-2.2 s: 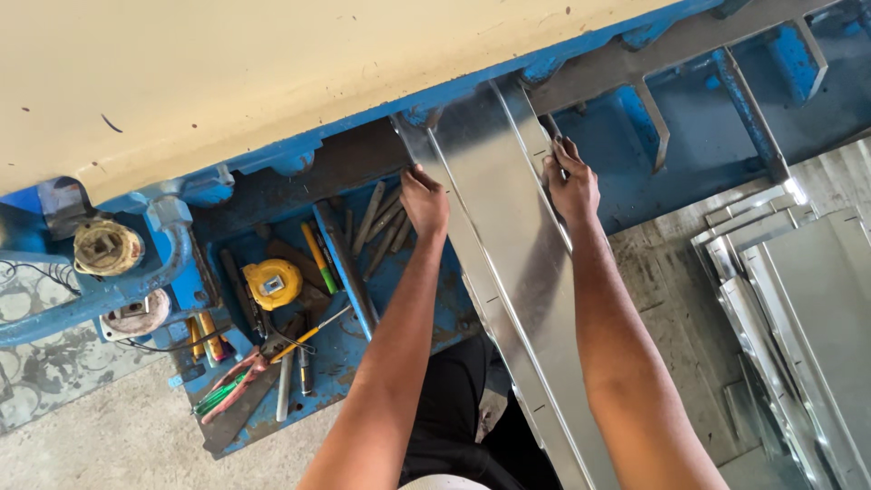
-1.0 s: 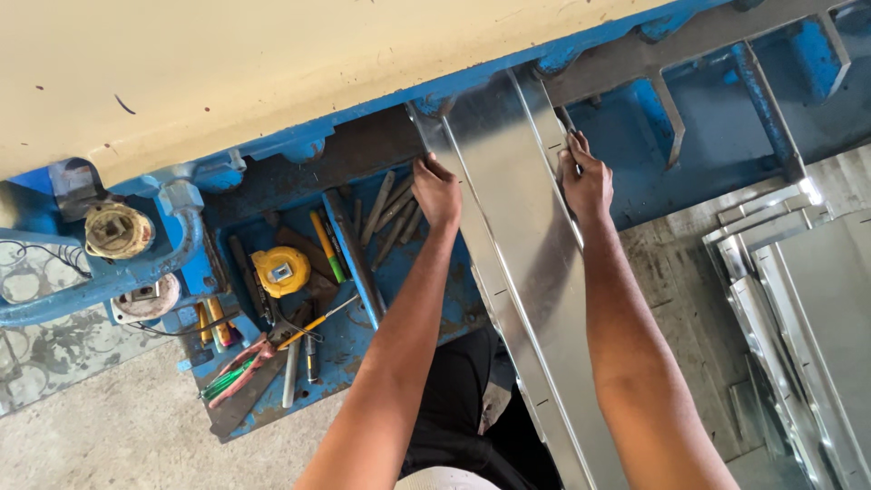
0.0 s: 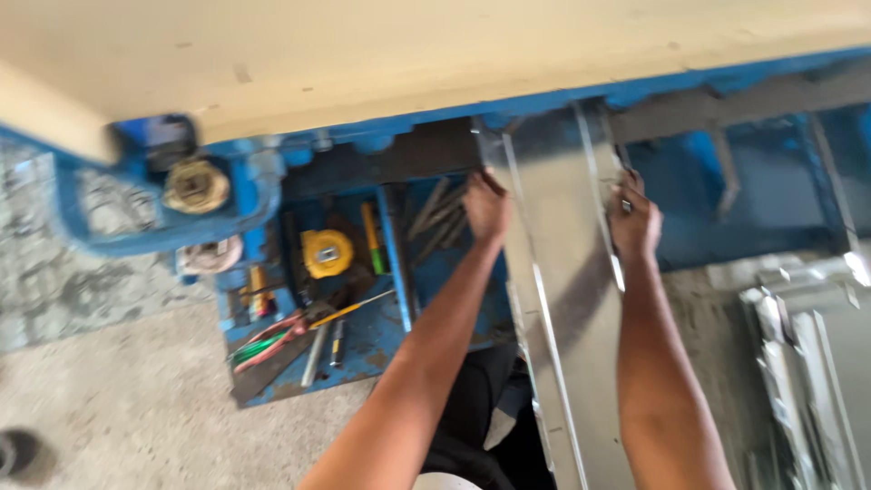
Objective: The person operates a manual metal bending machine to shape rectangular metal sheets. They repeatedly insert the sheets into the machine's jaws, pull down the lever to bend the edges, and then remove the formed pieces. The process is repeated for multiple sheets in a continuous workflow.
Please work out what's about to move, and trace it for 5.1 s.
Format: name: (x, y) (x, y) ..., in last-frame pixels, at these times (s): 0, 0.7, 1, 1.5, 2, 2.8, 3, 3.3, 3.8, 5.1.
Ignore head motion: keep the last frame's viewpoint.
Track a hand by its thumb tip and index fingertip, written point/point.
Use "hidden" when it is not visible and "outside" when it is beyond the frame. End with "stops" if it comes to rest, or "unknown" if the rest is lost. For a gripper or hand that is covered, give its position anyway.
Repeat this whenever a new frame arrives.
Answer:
long ribbed silver metal sheet: (572, 283) (564, 288) (564, 284) (563, 287) (557, 279) (560, 297) (551, 305) (555, 292) (501, 201) (558, 262)
left hand: (487, 169)/(487, 173) (487, 169)/(487, 175) (485, 169)/(485, 174) (484, 170)/(481, 173) (480, 164)/(483, 176) (487, 166)/(485, 176) (485, 167)/(483, 177) (482, 167)/(477, 171) (579, 201)/(562, 189) (479, 200)/(472, 205)
right hand: (615, 187)/(621, 176) (614, 185)/(621, 169) (612, 183)/(619, 169) (609, 187)/(613, 174) (610, 185)/(614, 173) (614, 200)/(618, 189) (608, 195)/(610, 185) (602, 188)/(607, 180) (574, 216)/(582, 190) (601, 217)/(629, 194)

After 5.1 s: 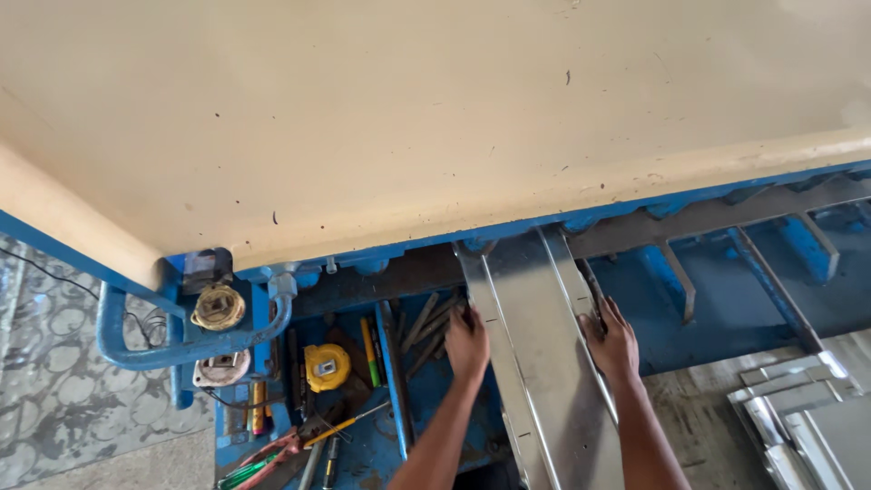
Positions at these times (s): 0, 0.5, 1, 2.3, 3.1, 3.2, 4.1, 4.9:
long ribbed silver metal sheet: (551, 361) (558, 378) (559, 380) (566, 396) (564, 397) (564, 398) (562, 393) (560, 391)
left hand: (474, 308)/(469, 312) (468, 280)/(468, 286) (466, 272)/(470, 281) (467, 271)/(469, 280) (464, 270)/(467, 282) (464, 270)/(467, 281) stops
right hand: (582, 316)/(603, 295) (623, 419)/(653, 399) (632, 391)/(635, 372) (629, 390)/(633, 371) stops

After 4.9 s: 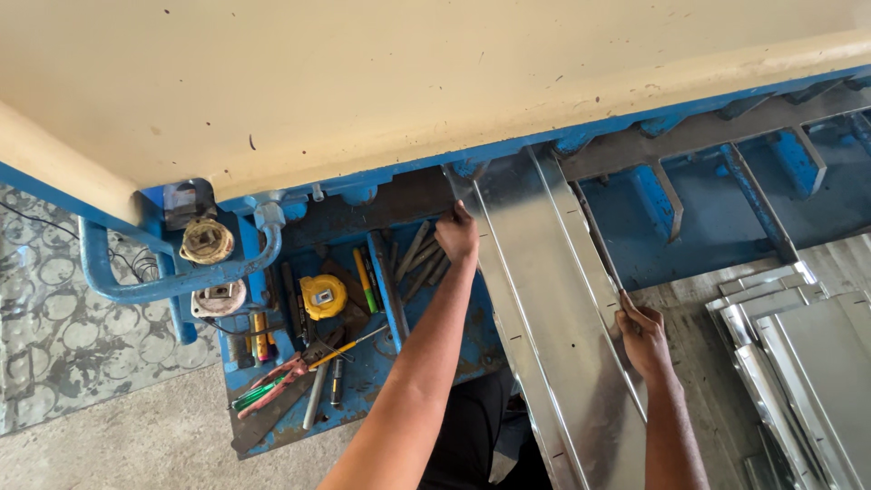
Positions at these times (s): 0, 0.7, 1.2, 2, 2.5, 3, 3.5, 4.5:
long ribbed silver metal sheet: (555, 320) (556, 321) (554, 321) (553, 327) (547, 314) (544, 305) (538, 294) (539, 297)
left hand: (459, 201)/(463, 210) (458, 201)/(461, 214) (457, 197)/(460, 212) (455, 200)/(457, 218) (486, 299)/(467, 286) (472, 250)/(469, 260) (465, 232)/(465, 240) (451, 208)/(451, 215)
right hand: (617, 313)/(623, 294) (617, 314)/(622, 295) (614, 311)/(620, 292) (611, 311)/(615, 289) (611, 301)/(616, 280) (578, 241)/(590, 228) (581, 269)/(591, 246) (590, 389)/(602, 342)

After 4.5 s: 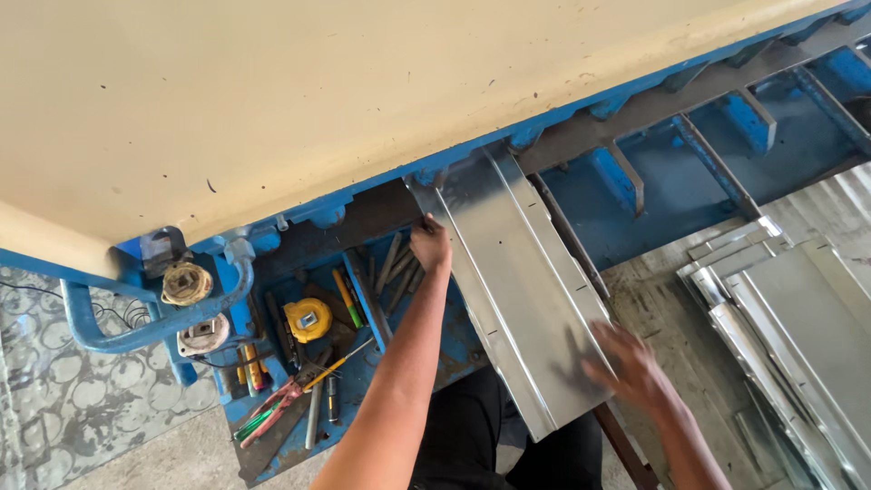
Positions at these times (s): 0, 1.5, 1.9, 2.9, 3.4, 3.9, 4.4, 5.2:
right hand: (582, 371)/(588, 323) (539, 231)/(547, 200) (540, 227)/(549, 201) (541, 225)/(548, 202) (546, 223)/(552, 199) stops

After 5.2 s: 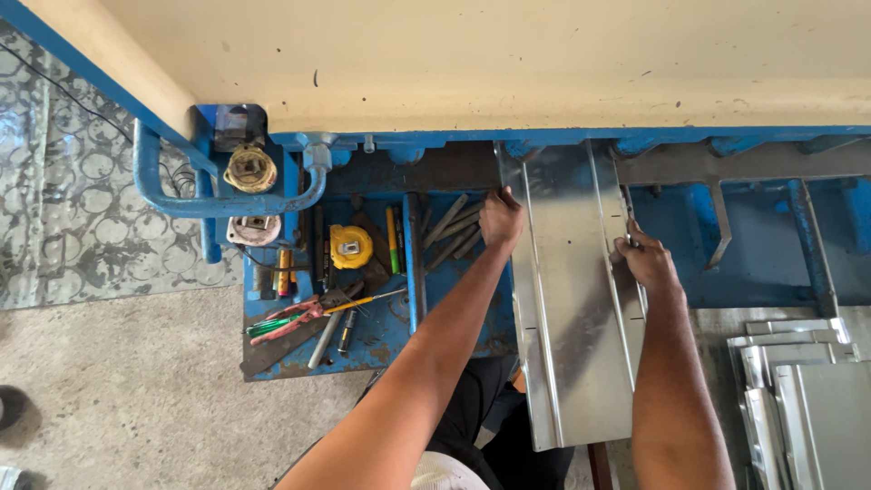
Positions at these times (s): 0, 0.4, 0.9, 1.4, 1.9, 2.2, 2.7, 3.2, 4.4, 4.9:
right hand: (616, 238)/(632, 220) (614, 242)/(627, 218) (614, 240)/(627, 221) (617, 239)/(628, 220) (615, 238)/(627, 216) (616, 239)/(629, 216) (617, 237)/(630, 216) (614, 238)/(629, 221) (628, 333)/(644, 318) (632, 333)/(647, 319)

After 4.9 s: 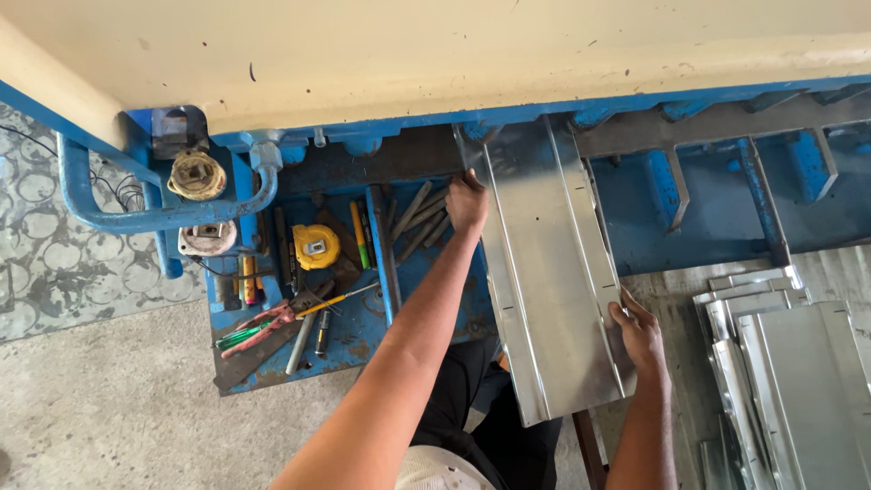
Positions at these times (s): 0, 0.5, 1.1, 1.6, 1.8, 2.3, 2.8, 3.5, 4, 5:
long ribbed silver metal sheet: (548, 269) (549, 273) (546, 272) (546, 269) (546, 270) (546, 271) (530, 239) (528, 215) (535, 215) (528, 213)
left hand: (472, 169)/(472, 181) (471, 170)/(470, 178) (470, 171)/(470, 180) (472, 169)/(471, 184) (473, 170)/(471, 184) (471, 181)/(467, 191) (481, 225)/(468, 228) (474, 191)/(473, 200) (465, 171)/(467, 179) (461, 172)/(463, 176)
right hand: (610, 304)/(624, 288) (611, 304)/(622, 288) (609, 302)/(622, 285) (606, 303)/(621, 285) (606, 303)/(621, 285) (609, 302)/(621, 284) (597, 259)/(608, 246) (555, 304)/(580, 239) (577, 279)/(595, 240) (575, 278)/(603, 242)

